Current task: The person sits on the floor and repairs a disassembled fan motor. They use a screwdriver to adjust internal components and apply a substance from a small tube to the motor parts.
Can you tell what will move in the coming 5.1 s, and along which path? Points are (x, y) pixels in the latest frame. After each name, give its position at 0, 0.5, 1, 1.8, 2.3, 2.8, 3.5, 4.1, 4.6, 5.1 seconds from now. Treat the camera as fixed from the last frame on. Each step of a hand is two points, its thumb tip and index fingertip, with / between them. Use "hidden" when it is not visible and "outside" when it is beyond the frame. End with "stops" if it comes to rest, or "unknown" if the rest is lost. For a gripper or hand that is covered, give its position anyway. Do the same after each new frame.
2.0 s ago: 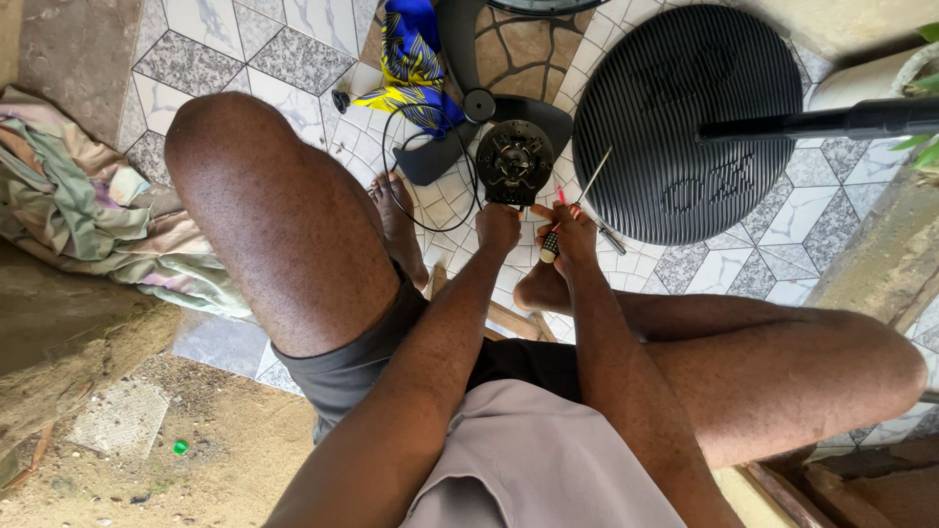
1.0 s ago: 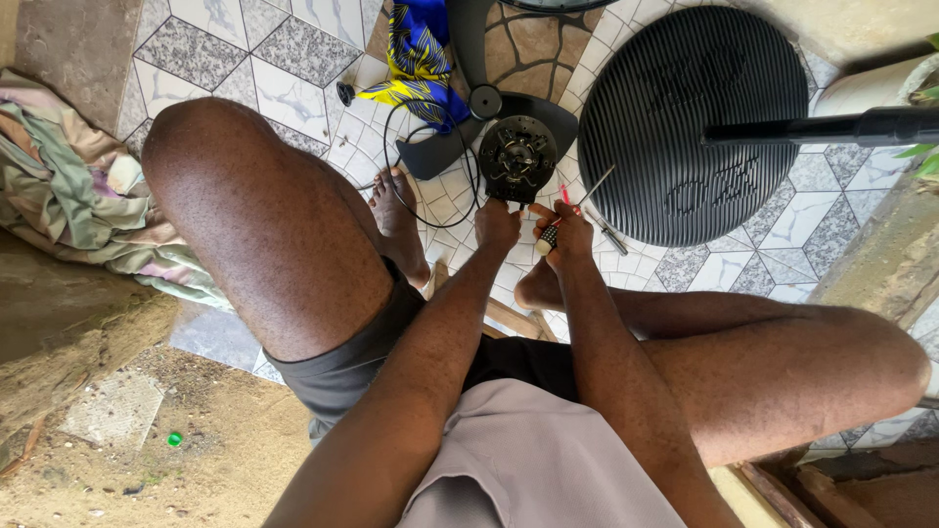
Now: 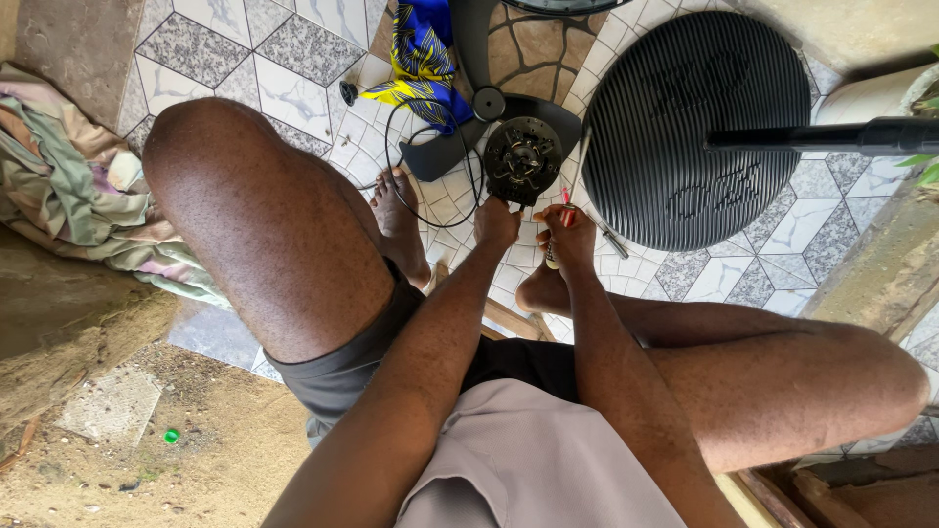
screwdriver with red and checkered handle: (566, 217) (556, 206) (555, 205) (558, 207) (561, 208) (564, 208) (565, 208) (566, 208) (595, 229) (586, 245)
left hand: (522, 215)/(508, 211) (523, 217)/(507, 210) (506, 211)/(495, 208) (506, 203)/(493, 190) (525, 206)/(535, 193) (534, 201)/(537, 199) stops
right hand: (546, 211)/(546, 213) (534, 211)/(538, 211) (538, 207)/(539, 208) (536, 206)/(536, 208) (536, 204)/(537, 207) (542, 205)/(539, 206) (542, 206)/(541, 206) (541, 204)/(544, 211) (594, 250)/(603, 228) (593, 265)/(601, 253)

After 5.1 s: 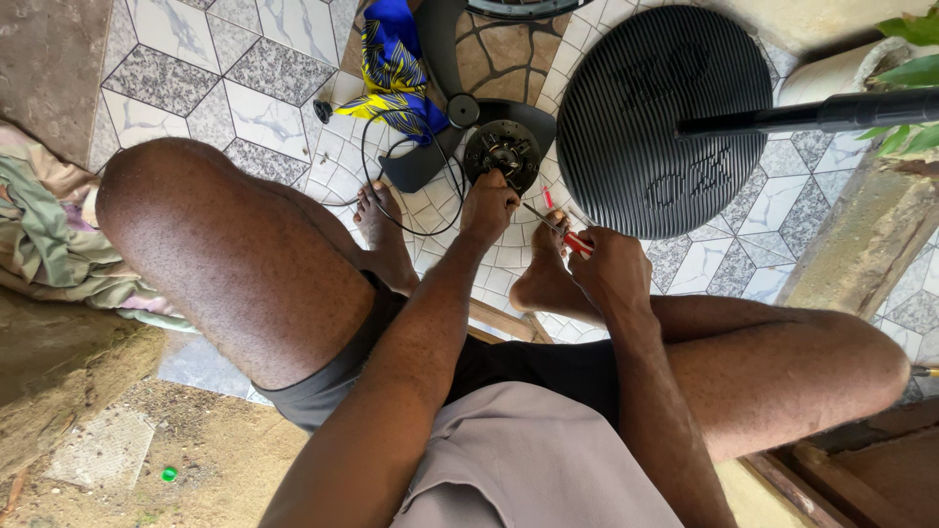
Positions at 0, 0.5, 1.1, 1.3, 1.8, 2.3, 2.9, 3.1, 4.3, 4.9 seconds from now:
screwdriver with red and checkered handle: (571, 239) (565, 240) (550, 234) (547, 232) (547, 222) stops
left hand: (516, 208)/(515, 205) (517, 210)/(516, 205) (520, 216)/(515, 206) (519, 215)/(520, 205) (522, 213)/(521, 207) (517, 213)/(515, 200) (500, 210)/(499, 198) (496, 213)/(487, 208) (512, 217)/(513, 223) (510, 217)/(513, 224)
right hand: (580, 258)/(586, 246) (572, 259)/(579, 238) (545, 248)/(564, 235) (536, 245)/(559, 235) (546, 238)/(572, 224) (551, 236)/(580, 222) (549, 229)/(578, 220) (548, 228)/(578, 223) (551, 233)/(582, 215) (558, 223)/(586, 208)

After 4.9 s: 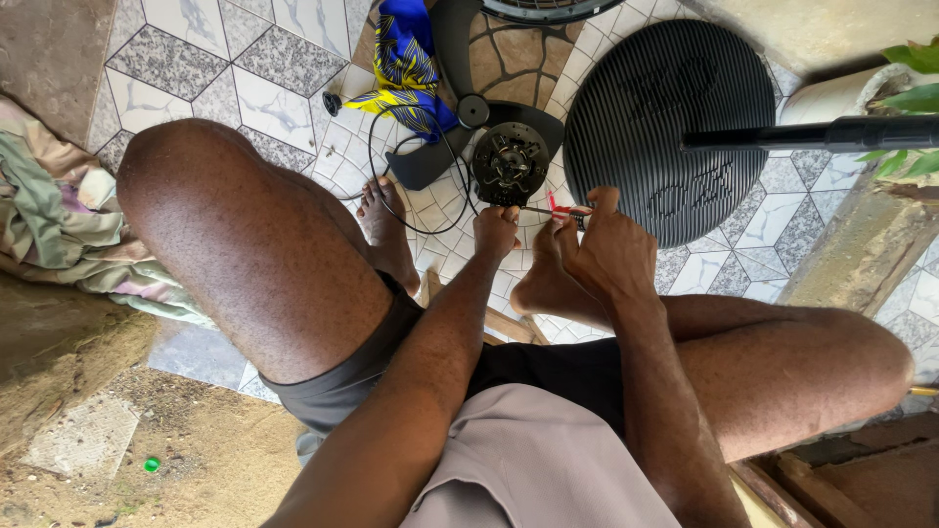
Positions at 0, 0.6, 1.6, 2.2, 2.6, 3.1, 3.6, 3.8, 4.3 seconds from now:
right hand: (569, 219)/(596, 206) (562, 206)/(592, 186) (573, 214)/(603, 232) (579, 211)/(598, 226) (568, 214)/(593, 213) (565, 222)/(583, 210) (570, 224)/(591, 205) (563, 220)/(589, 225) (566, 227)/(595, 228)

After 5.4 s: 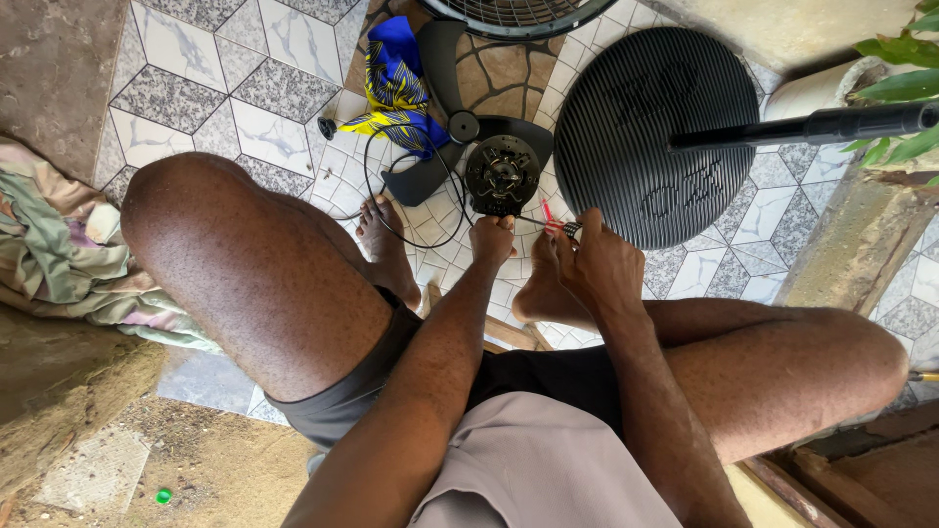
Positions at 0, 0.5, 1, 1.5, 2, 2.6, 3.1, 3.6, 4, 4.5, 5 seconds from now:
screwdriver with red and checkered handle: (553, 226) (553, 225) (552, 228) (550, 227) (555, 228) (544, 227) (541, 225) (535, 224) (534, 220) stops
left hand: (509, 223)/(511, 232) (508, 222)/(511, 230) (507, 226)/(510, 229) (506, 225)/(510, 228) (509, 219)/(500, 223) (516, 215)/(519, 214) stops
right hand: (560, 234)/(583, 231) (562, 238)/(588, 226) (557, 240)/(582, 232) (555, 238)/(586, 216) (559, 238)/(583, 232) (533, 243)/(547, 234) (545, 247)/(544, 231) (543, 249)/(531, 229) (535, 225)/(556, 209) (542, 202)/(559, 204) (534, 221)/(549, 229)

